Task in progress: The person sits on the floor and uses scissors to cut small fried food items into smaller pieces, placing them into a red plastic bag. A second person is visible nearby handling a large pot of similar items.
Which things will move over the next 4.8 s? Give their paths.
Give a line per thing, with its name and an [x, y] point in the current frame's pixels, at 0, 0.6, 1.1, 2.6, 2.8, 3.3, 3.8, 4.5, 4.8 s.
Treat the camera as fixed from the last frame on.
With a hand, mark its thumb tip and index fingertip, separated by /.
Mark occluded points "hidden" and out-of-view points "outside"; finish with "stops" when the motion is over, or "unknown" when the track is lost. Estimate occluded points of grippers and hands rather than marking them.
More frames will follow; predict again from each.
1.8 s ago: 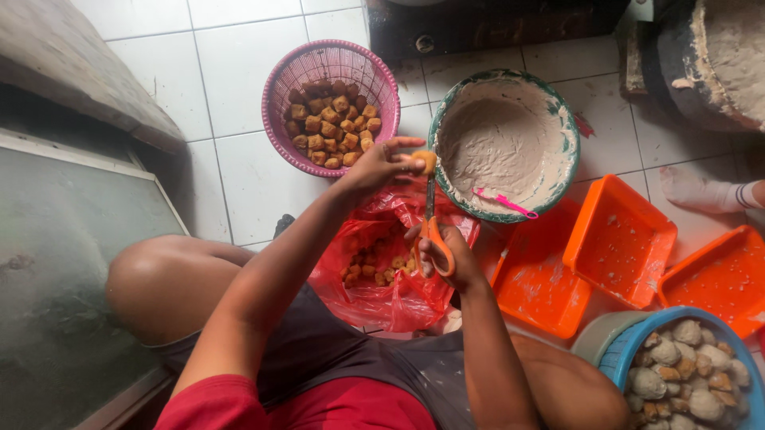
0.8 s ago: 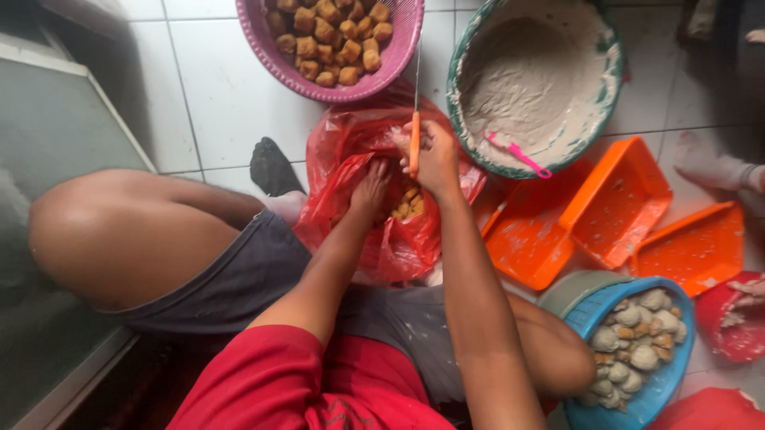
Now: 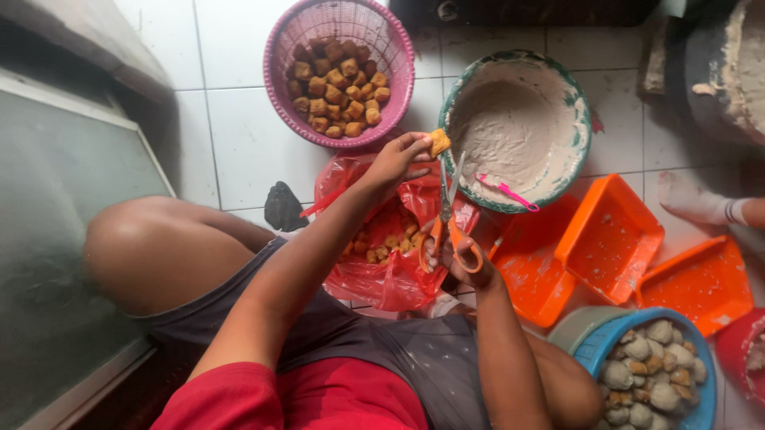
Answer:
orange-handled scissors: [446, 213] [447, 224] [392, 158] [458, 188] [452, 188] [437, 202] [438, 210] [447, 192] [462, 185]
fried tofu cube: [439, 141] [450, 165] [352, 83] hidden hidden hidden hidden hidden hidden
fried tofu cube: hidden hidden hidden hidden hidden [433, 153] [433, 124] [385, 87] hidden
fried tofu cube: hidden hidden hidden hidden hidden [417, 154] [402, 128] [361, 108] [392, 125]
left hand: [424, 141]/[430, 141] [447, 165]/[451, 170] [345, 83]/[350, 86] [427, 267]/[432, 244] [410, 249]/[407, 232] [430, 168]/[438, 157] [428, 123]/[439, 126] [386, 105]/[386, 94] [438, 200]/[437, 179]
right hand: [475, 242]/[426, 230] [449, 248]/[426, 239] [377, 170]/[377, 174] [440, 198]/[441, 200] [433, 198]/[434, 202] [429, 216]/[420, 211] [452, 236]/[418, 222] [431, 210]/[428, 206] [441, 192]/[442, 192]

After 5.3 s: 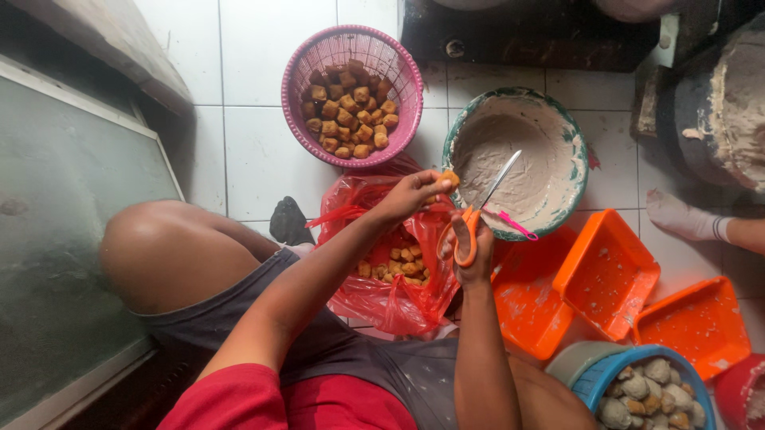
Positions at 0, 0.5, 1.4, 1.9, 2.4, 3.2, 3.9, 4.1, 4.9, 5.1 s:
orange-handled scissors: [477, 211] [445, 232] [428, 231] [423, 225] [436, 227] [502, 236] [496, 229] [496, 230] [440, 249] [440, 252]
fried tofu cube: [449, 179] [448, 153] hidden hidden hidden hidden hidden hidden hidden hidden
fried tofu cube: hidden [425, 176] [423, 163] [427, 136] [444, 173] hidden hidden hidden hidden hidden
left hand: [449, 185]/[452, 188] [446, 159]/[450, 164] [419, 163]/[421, 171] [416, 134]/[424, 120] [443, 167]/[457, 151] [417, 257]/[418, 247] [381, 290]/[374, 269] [388, 285]/[382, 267] [437, 163]/[453, 145] [444, 180]/[450, 138]
right hand: [458, 218]/[452, 214] [475, 270]/[417, 249] [415, 242]/[413, 240] [440, 256]/[400, 245] [452, 263]/[408, 246] [502, 259]/[476, 247] [496, 250]/[470, 240] [496, 250]/[471, 241] [455, 283]/[415, 267] [460, 285]/[414, 273]

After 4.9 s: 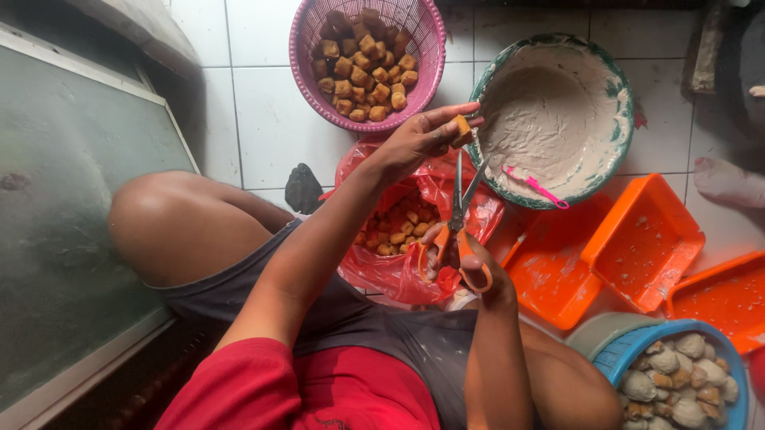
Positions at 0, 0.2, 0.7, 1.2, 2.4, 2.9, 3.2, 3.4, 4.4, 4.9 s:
orange-handled scissors: [457, 222] [457, 226] [451, 220] [452, 195] [467, 216] [470, 214] [466, 214] [463, 216] [536, 218] [537, 208]
fried tofu cube: [460, 130] [463, 143] [455, 171] [390, 102] hidden hidden hidden hidden hidden hidden
fried tofu cube: hidden hidden hidden hidden [481, 125] [485, 157] [483, 150] [483, 160] hidden hidden
left hand: [457, 125]/[477, 105] [464, 145]/[474, 97] [459, 181]/[483, 124] [386, 80]/[397, 86] [476, 127]/[485, 117] [481, 162]/[481, 153] [474, 153]/[477, 148] [474, 165]/[475, 161] [442, 206]/[439, 207] [423, 256]/[416, 236]
right hand: [472, 261]/[428, 240] [477, 263]/[427, 247] [440, 244]/[430, 235] [433, 208]/[430, 209] [497, 255]/[433, 230] [449, 242]/[442, 224] [476, 258]/[439, 236] [448, 248]/[434, 232] [534, 237]/[508, 226] [537, 225]/[509, 215]

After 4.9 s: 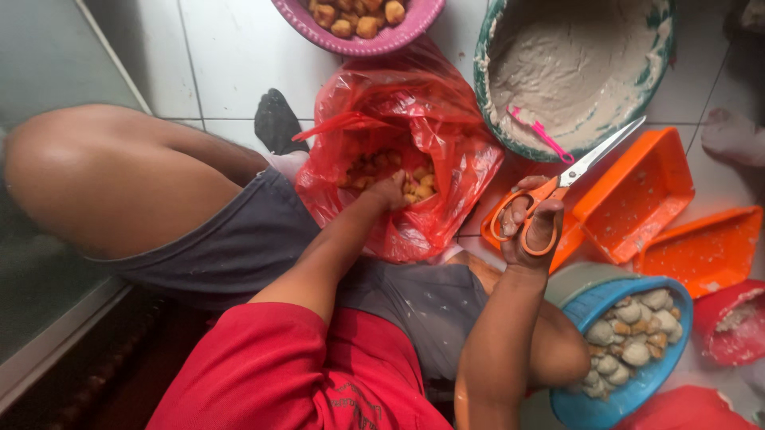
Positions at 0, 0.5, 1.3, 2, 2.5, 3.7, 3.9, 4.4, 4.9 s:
orange-handled scissors: [562, 183] [522, 177] [517, 216] [500, 199] [491, 178] [540, 177] [514, 219] [514, 241] [490, 191]
fried tofu cube: hidden hidden [552, 93] [541, 155] [514, 119] hidden hidden hidden hidden
fried tofu cube: hidden hidden hidden [499, 151] [485, 138] [515, 101] [534, 64] [556, 128] [547, 147]
left hand: [412, 198]/[405, 174] [438, 141]/[423, 153] [542, 99]/[550, 108] [536, 160]/[534, 160] [493, 117]/[509, 119] [515, 97]/[520, 95] [526, 65]/[535, 61] [551, 130]/[557, 122] [544, 167]/[550, 143]
right hand: [559, 207]/[524, 183] [497, 187]/[488, 181] [522, 276]/[466, 221] [471, 227]/[465, 202] [472, 213]/[453, 195] [509, 198]/[496, 177] [523, 293]/[463, 223] [529, 310]/[469, 244] [466, 210]/[460, 194]

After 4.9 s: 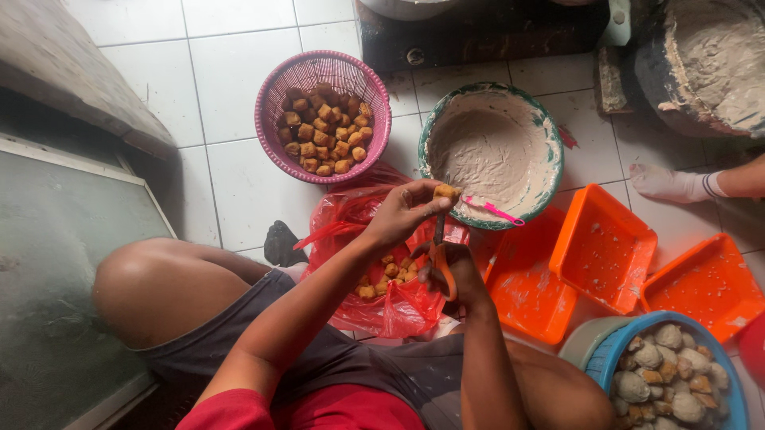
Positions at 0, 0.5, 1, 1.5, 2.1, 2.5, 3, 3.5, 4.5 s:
orange-handled scissors: [438, 245] [436, 230] [457, 242] [452, 238] [438, 242] [434, 256] [444, 255] [437, 252] [440, 231]
fried tofu cube: [446, 195] [424, 180] hidden hidden hidden hidden hidden hidden hidden
fried tofu cube: hidden hidden hidden hidden [426, 152] [444, 167] [454, 197] [444, 204] hidden
left hand: [447, 205]/[449, 193] [418, 183]/[426, 178] [384, 211]/[384, 209] [384, 306]/[380, 305] [418, 163]/[425, 149] [432, 173]/[443, 164] [445, 204]/[450, 198] [446, 215]/[446, 204] [392, 237]/[389, 238]
right hand: [424, 264]/[419, 255] [425, 252]/[419, 247] [446, 263]/[434, 262] [441, 254]/[431, 256] [456, 284]/[406, 261] [453, 301]/[402, 276] [439, 278]/[412, 272] [419, 273]/[417, 263] [433, 244]/[419, 248]

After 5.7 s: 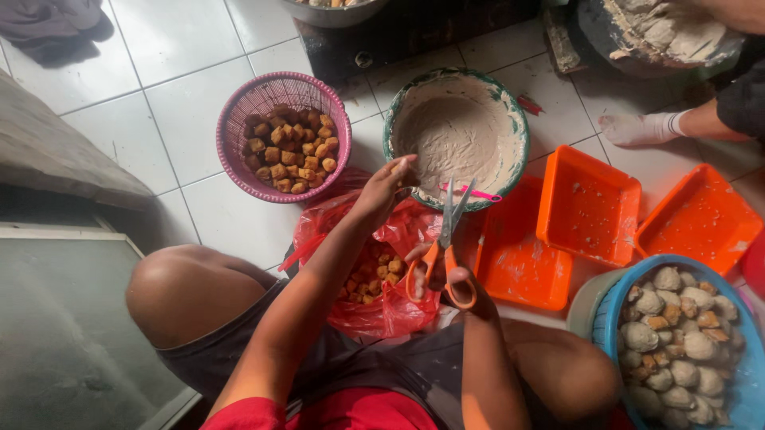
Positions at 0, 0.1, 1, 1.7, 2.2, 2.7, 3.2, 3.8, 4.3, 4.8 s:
orange-handled scissors: [445, 240] [434, 254] [428, 252] [427, 229] [418, 237] [428, 229] [418, 243] [417, 248] [416, 247] [406, 241]
fried tofu cube: [406, 176] [415, 171] [439, 207] [395, 179] hidden hidden hidden hidden hidden hidden
fried tofu cube: hidden hidden hidden hidden hidden hidden [386, 187] [419, 195] [411, 202] [283, 150]
left hand: [404, 171]/[415, 165] [406, 164]/[427, 153] [433, 208]/[437, 197] [388, 179]/[385, 178] [362, 236]/[364, 239] [389, 282]/[390, 265] [383, 190]/[390, 187] [411, 195]/[420, 193] [413, 211]/[417, 196] [295, 150]/[282, 145]
right hand: [462, 276]/[413, 259] [458, 295]/[401, 273] [419, 269]/[407, 265] [417, 251]/[406, 252] [405, 252]/[401, 252] [417, 246]/[410, 245] [433, 271]/[393, 263] [434, 285]/[395, 268] [413, 252]/[402, 259] [399, 261]/[390, 262]

